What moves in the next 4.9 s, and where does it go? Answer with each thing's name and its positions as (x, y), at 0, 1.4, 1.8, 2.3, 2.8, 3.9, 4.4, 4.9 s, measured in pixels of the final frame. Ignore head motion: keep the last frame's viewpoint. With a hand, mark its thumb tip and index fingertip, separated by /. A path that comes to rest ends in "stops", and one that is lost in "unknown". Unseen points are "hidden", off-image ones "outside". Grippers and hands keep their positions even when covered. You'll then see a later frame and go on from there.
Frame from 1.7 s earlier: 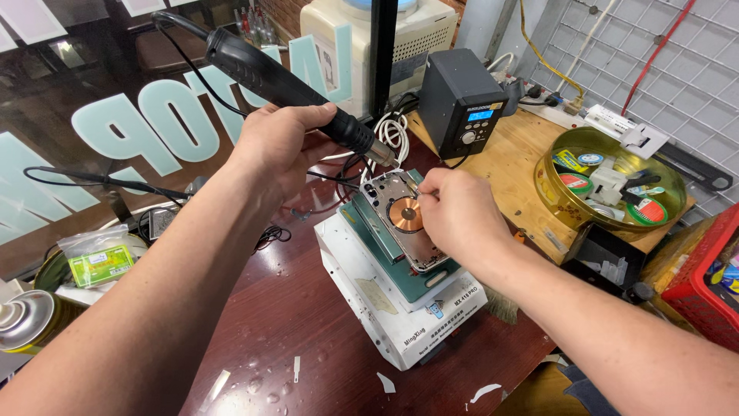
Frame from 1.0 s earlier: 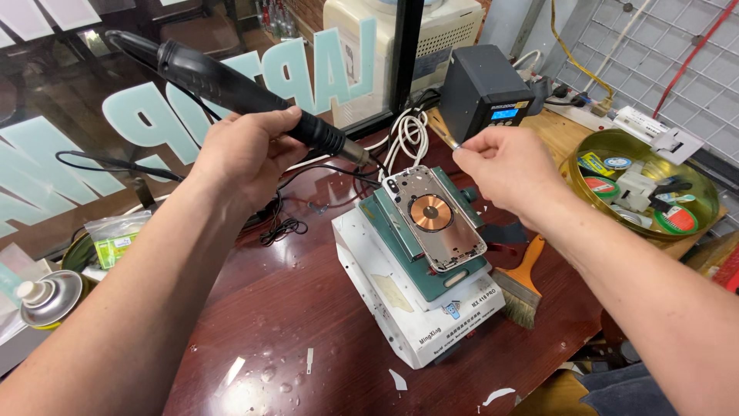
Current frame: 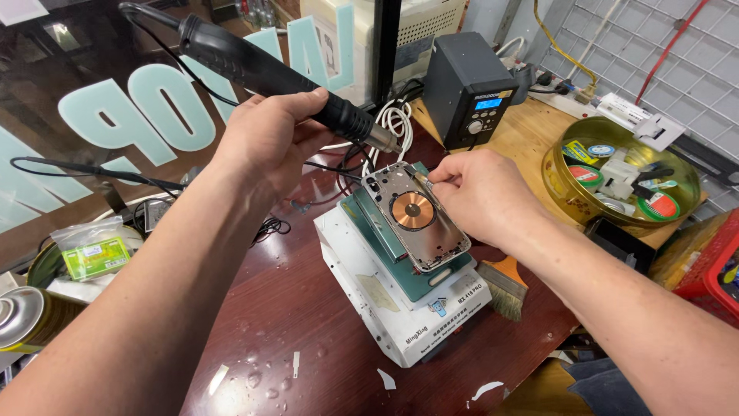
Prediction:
black hot air gun: (283, 83) (295, 81) (288, 83) (289, 80) (283, 82) (212, 198) (214, 222) (218, 196)
metal scraper knife: (426, 184) (425, 176) (429, 180) (426, 172) (430, 170) (520, 228) (499, 164) (460, 45)
orange-handled paintbrush: (505, 281) (505, 281) (505, 281) (505, 281) (505, 281) (507, 263) (507, 254) (469, 89)
left hand: (318, 92)/(319, 95) (329, 92)/(328, 94) (322, 92)/(320, 93) (326, 92)/(323, 96) (318, 93)/(313, 93) (255, 217)/(246, 210) (255, 243)/(243, 237) (256, 218)/(247, 210)
right hand: (435, 189)/(434, 182) (435, 182)/(431, 181) (439, 188)/(434, 185) (438, 184)/(437, 180) (441, 173)/(436, 173) (493, 255)/(517, 255) (494, 236)/(513, 241) (450, 84)/(464, 88)

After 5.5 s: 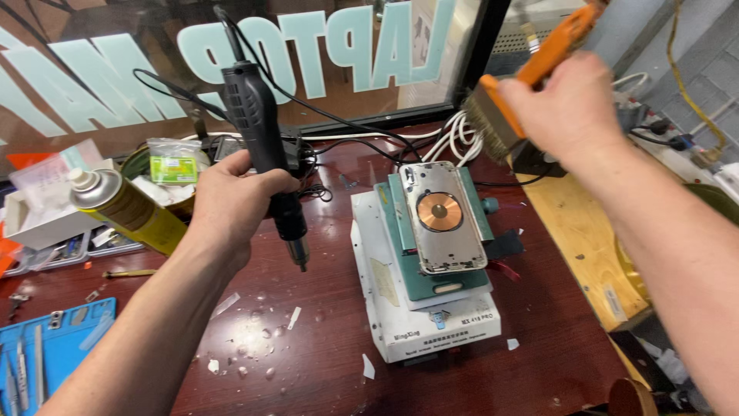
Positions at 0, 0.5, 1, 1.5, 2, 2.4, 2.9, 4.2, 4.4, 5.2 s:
black hot air gun: (266, 153) (274, 155) (273, 149) (281, 149) (285, 159) (292, 178) (290, 181) (315, 163) (307, 174) (317, 208)
metal scraper knife: (532, 40) (497, 53) (529, 50) (542, 134) (553, 204) (521, 186) (527, 256) (544, 207) (540, 260) (534, 195)
orange-handled paintbrush: (520, 92) (483, 116) (498, 121) (562, 265) (521, 309) stops
left hand: (294, 183)/(290, 171) (301, 185)/(297, 175) (295, 183)/(293, 169) (305, 184)/(302, 172) (310, 189)/(305, 177) (321, 209)/(315, 192) (321, 214)/(315, 201) (337, 200)/(333, 187) (335, 209)/(327, 196) (342, 239)/(337, 226)
right hand: (505, 88)/(522, 95) (488, 91)/(508, 103) (501, 89)/(504, 96) (551, 244)/(571, 250) (538, 205)/(521, 214) (501, 190)/(504, 211) (506, 279)/(506, 267) (516, 216)/(513, 221) (516, 272)/(526, 271) (511, 213)/(504, 200)

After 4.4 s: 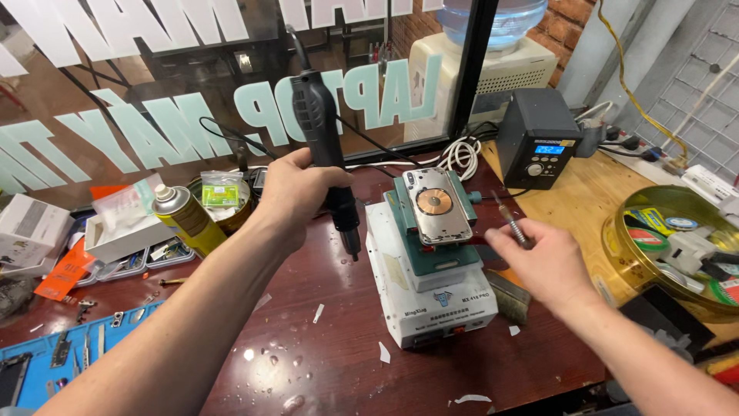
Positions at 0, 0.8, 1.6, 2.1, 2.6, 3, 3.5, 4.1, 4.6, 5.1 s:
black hot air gun: (327, 154) (334, 178) (324, 180) (324, 183) (321, 166) (337, 126) (381, 130) stops
metal scraper knife: (515, 229) (506, 180) (507, 215) (501, 219) (507, 241) (520, 250) (479, 231) (479, 234) (480, 232) (483, 230)
left hand: (347, 179)/(342, 171) (354, 201)/(349, 193) (346, 205)/(342, 198) (348, 207)/(342, 200) (345, 196)/(339, 191) (362, 149)/(359, 147) (403, 144)/(395, 141) stops
right hand: (497, 240)/(506, 242) (489, 195)/(483, 187) (479, 221)/(483, 229) (474, 239)/(483, 239) (483, 250)/(505, 266) (506, 261)/(500, 268) (481, 243)/(479, 233) (478, 244)/(482, 234) (479, 244)/(484, 234) (470, 239)/(483, 231)

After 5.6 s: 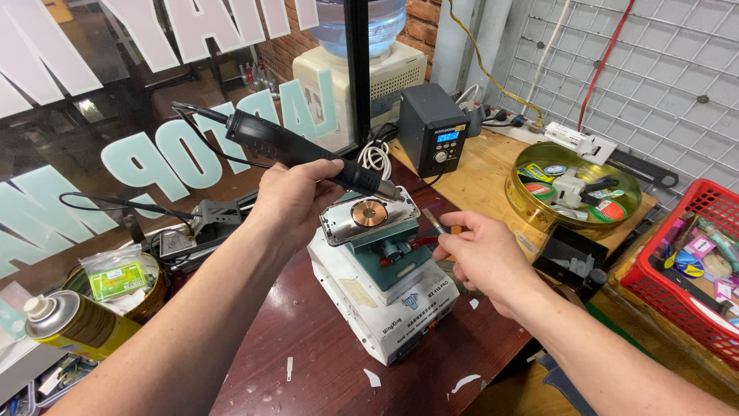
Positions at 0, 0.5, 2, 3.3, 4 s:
right hand: (444, 242)/(442, 222) (437, 237)/(436, 221) (433, 237)/(431, 224) (432, 232)/(429, 220) (428, 229)/(426, 221)

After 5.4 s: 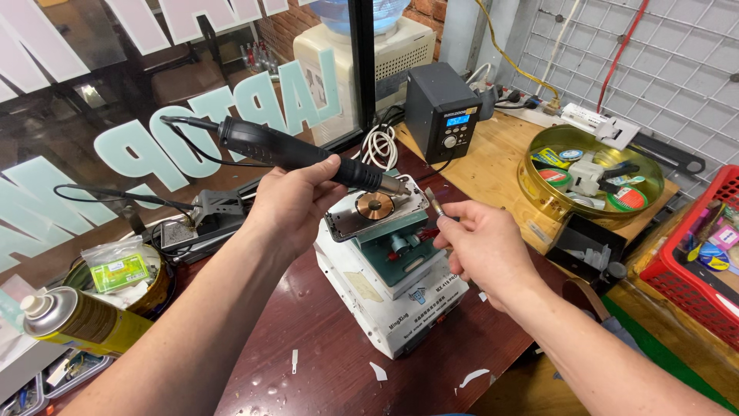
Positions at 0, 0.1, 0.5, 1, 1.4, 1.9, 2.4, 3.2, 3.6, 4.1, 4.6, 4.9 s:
left hand: (333, 158)/(327, 161) (332, 157)/(327, 160) (333, 157)/(327, 160) (314, 145)/(321, 152) (315, 142)/(325, 152) (327, 150)/(335, 159) stops

